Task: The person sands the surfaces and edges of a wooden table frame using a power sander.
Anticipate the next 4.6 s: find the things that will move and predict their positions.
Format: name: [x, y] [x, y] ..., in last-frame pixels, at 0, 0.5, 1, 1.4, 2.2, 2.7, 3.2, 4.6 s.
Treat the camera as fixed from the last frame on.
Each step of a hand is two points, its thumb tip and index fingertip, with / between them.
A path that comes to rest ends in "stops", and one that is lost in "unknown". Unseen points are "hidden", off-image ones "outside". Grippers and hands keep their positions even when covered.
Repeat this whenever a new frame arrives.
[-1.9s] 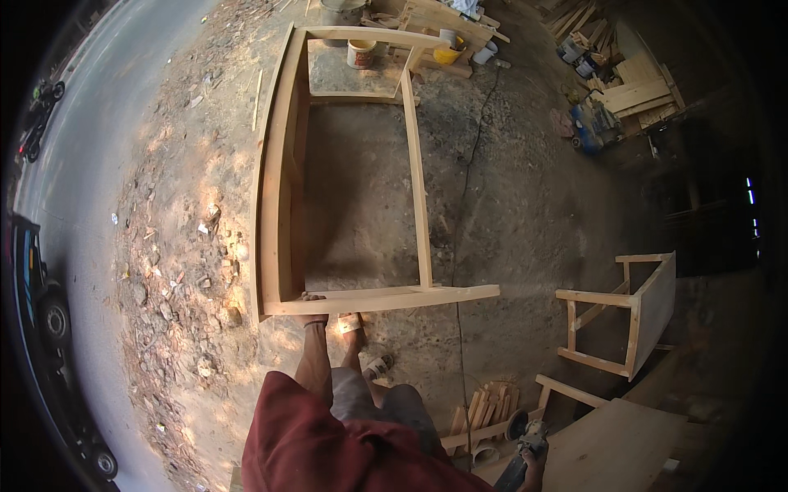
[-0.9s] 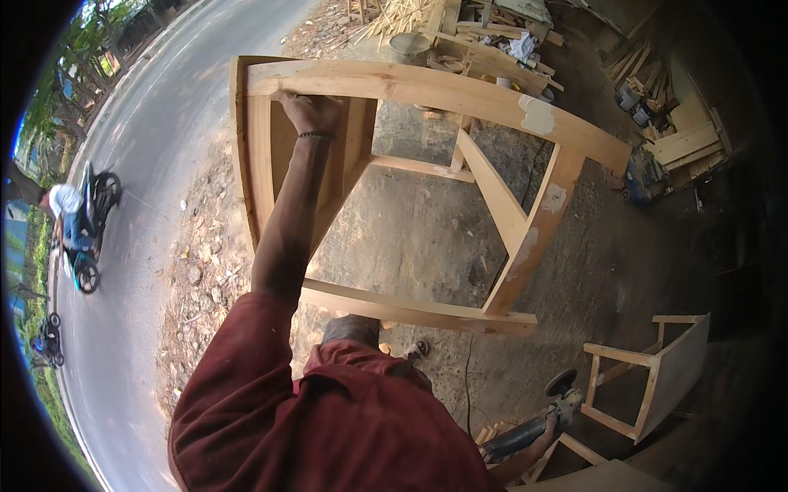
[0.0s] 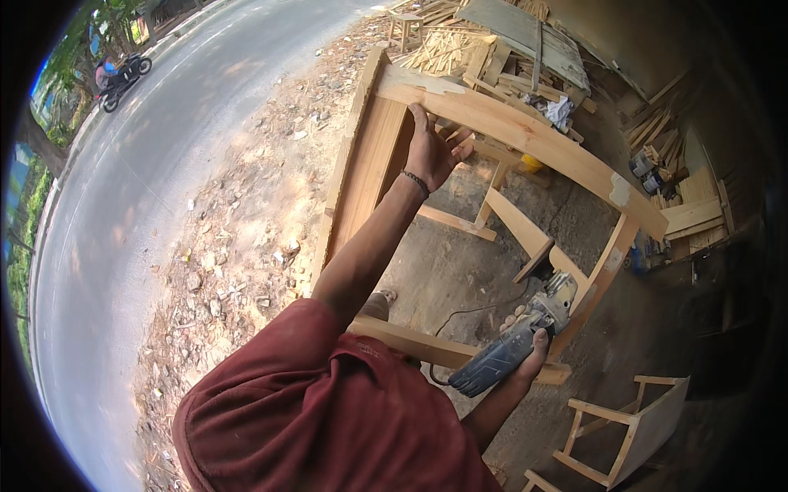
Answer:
wooden table frame: [470, 212] [459, 224] [459, 224] [459, 224] [479, 232] [492, 230] [500, 232] [463, 218]
blue and grey power disc sander: [520, 335] [514, 254] [506, 266] [512, 250] [578, 220] [629, 257] [651, 272] [548, 192]
left hand: [412, 102]/[449, 106] [477, 335]/[482, 281] [476, 336]/[467, 285] [442, 311]/[444, 267] [394, 161]/[350, 102] [391, 156]/[351, 98] [387, 153]/[352, 98] [361, 128]/[353, 108]
right hand: [543, 329]/[529, 306] [512, 258]/[536, 217] [534, 260]/[514, 244] [513, 243]/[542, 219] [571, 200]/[616, 188] [635, 235]/[663, 235] [663, 250]/[679, 255] [537, 158]/[584, 142]

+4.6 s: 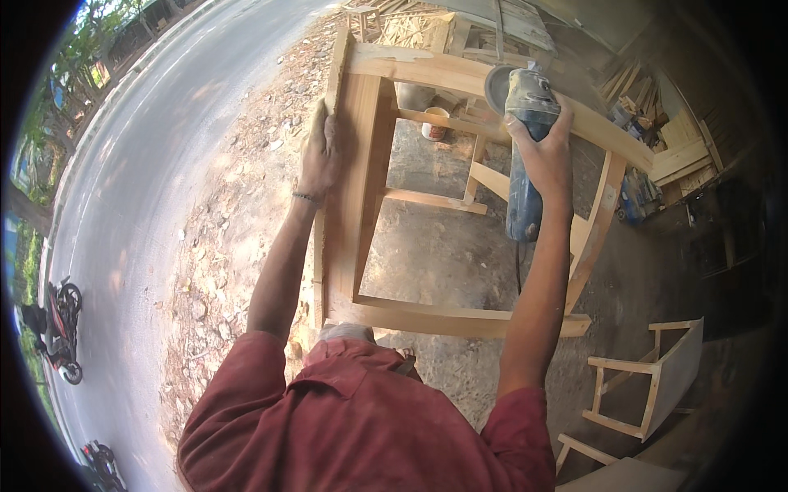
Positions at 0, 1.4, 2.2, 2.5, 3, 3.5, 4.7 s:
blue and grey power disc sander: [528, 148] [391, 114] [389, 106] [384, 117] [392, 112] [388, 118] [382, 117]
left hand: [331, 120]/[320, 103] [345, 135]/[337, 115] [345, 128]/[332, 103] [346, 121]/[335, 96] [350, 114]/[343, 95] stops
right hand: [510, 116]/[554, 93] [362, 91]/[425, 55] [359, 79]/[421, 46] [357, 99]/[418, 55] [363, 91]/[425, 54] [361, 100]/[420, 62] [353, 99]/[417, 64]

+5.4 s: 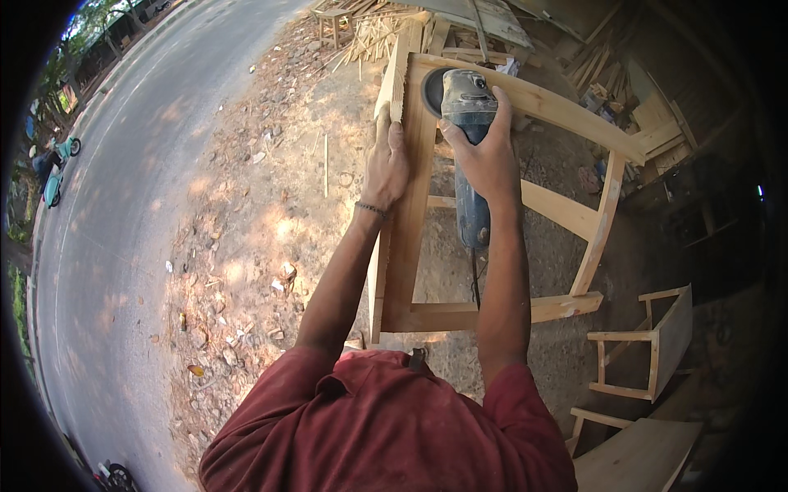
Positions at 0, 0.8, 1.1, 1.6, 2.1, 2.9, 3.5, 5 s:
wooden table frame: [486, 197] [489, 193] [487, 202] [498, 201] [500, 194] [506, 194] [455, 236] [481, 241]
blue and grey power disc sander: [470, 145] [570, 160] [515, 142] [593, 171] [631, 179] [631, 183] [520, 219] [605, 236]
left hand: [406, 130]/[382, 106] [433, 156]/[380, 105] [432, 153]/[381, 101] [423, 139]/[376, 94] [414, 132]/[368, 86] [424, 168]/[369, 125] [433, 257]/[388, 226] [422, 261]/[365, 230]
right hand: [447, 125]/[497, 90] [566, 131]/[596, 130] [500, 117]/[544, 95] [591, 145]/[616, 139] [635, 158]/[649, 160] [635, 160]/[653, 152] [508, 212]/[553, 152] [597, 211]/[619, 181]

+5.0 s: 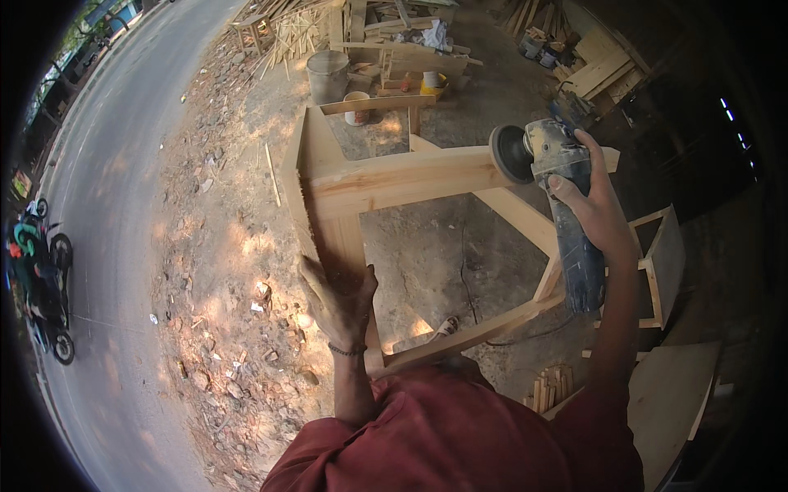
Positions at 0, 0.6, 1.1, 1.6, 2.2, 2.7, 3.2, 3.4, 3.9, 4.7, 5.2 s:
wooden table frame: [425, 234] [453, 195] [439, 171] [442, 155] [428, 162] [404, 187] [395, 189] [395, 187] [404, 178] [429, 166] [436, 163]
blue and grey power disc sander: [569, 203] [640, 169] [647, 196] [644, 128] [535, 50] [390, 49] [371, 51] [374, 51] [457, 53] [566, 81] [607, 93]
left hand: [366, 270]/[294, 256] [316, 201]/[239, 179] [298, 124]/[227, 99] [318, 104]/[238, 93] [316, 113]/[250, 125] [316, 122]/[257, 127] [318, 120]/[259, 126] [320, 117]/[260, 123] [317, 115]/[254, 120] [302, 119]/[239, 127] [289, 121]/[228, 128]
right hand: [553, 177]/[576, 132] [644, 143]/[645, 144] [667, 183]/[652, 174] [655, 150]/[653, 114] [568, 60]/[526, 22] [437, 52]/[360, 32] [411, 59]/[341, 36] [416, 55]/[344, 36] [495, 55]/[436, 34] [589, 87]/[564, 65] [626, 100]/[608, 81]

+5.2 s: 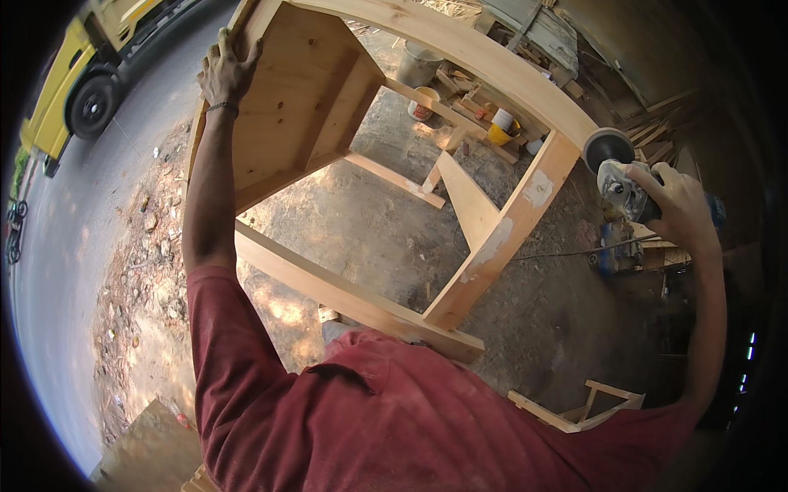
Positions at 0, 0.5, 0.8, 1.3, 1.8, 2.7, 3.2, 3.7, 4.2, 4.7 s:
wooden table frame: [382, 154] [403, 161] [399, 163] [400, 164] [398, 167] [401, 189] [400, 194] [388, 208] [394, 204] [396, 205]
blue and grey power disc sander: [627, 187] [656, 205] [631, 206] [653, 234] [572, 287] [524, 287] [563, 231] [495, 300] [475, 307] [478, 312]
left hand: [260, 43]/[222, 29] [258, 39]/[223, 25] [256, 40]/[221, 25] [253, 39]/[219, 25] [240, 53]/[197, 39] [300, 252]/[329, 236] [306, 238]/[327, 225] [309, 241]/[333, 226] [309, 236]/[327, 218] [310, 235]/[330, 218]
right hand: [651, 215]/[632, 165] [667, 237]/[666, 188] [652, 239]/[638, 193] [666, 262]/[659, 225] [562, 319]/[597, 270] [518, 304]/[537, 250] [545, 236]/[571, 185] [491, 319]/[509, 271] [477, 331]/[492, 283] [481, 335]/[497, 289]

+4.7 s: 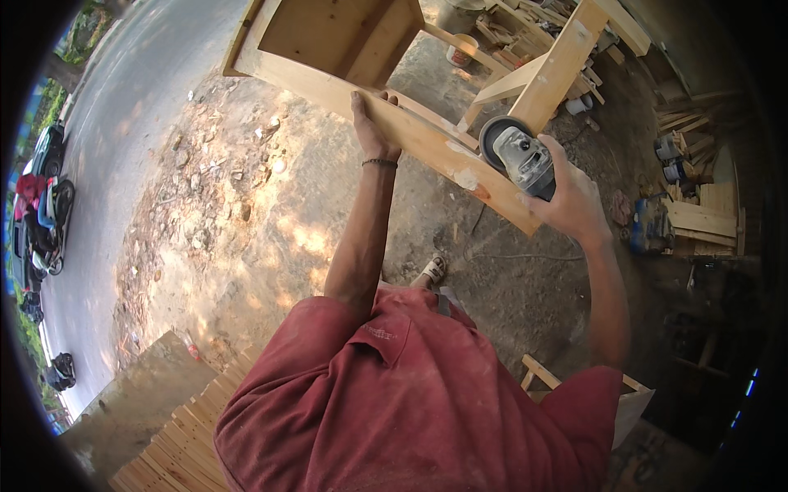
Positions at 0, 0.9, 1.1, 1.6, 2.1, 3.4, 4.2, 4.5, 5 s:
wooden table frame: [437, 76] [436, 76] [438, 76] [437, 77] [437, 72] [441, 55] stops
blue and grey power disc sander: [524, 162] [551, 179] [543, 163] [580, 128] [556, 131] [609, 46] [575, 140] [594, 117] [629, 67]
left hand: [351, 94]/[371, 91] [349, 89]/[367, 85] [349, 89]/[368, 86] [345, 107]/[362, 105] [342, 112]/[358, 111] [336, 130]/[355, 127] [343, 119]/[361, 115] [339, 121]/[357, 119] [334, 131]/[353, 129]
right hand: [529, 193]/[543, 135] [549, 209]/[570, 153] [543, 197]/[563, 139] [576, 154]/[593, 100] [560, 155]/[575, 100] [598, 51]/[611, 16] [569, 169]/[592, 117] [590, 141]/[608, 91] [619, 77]/[632, 38]

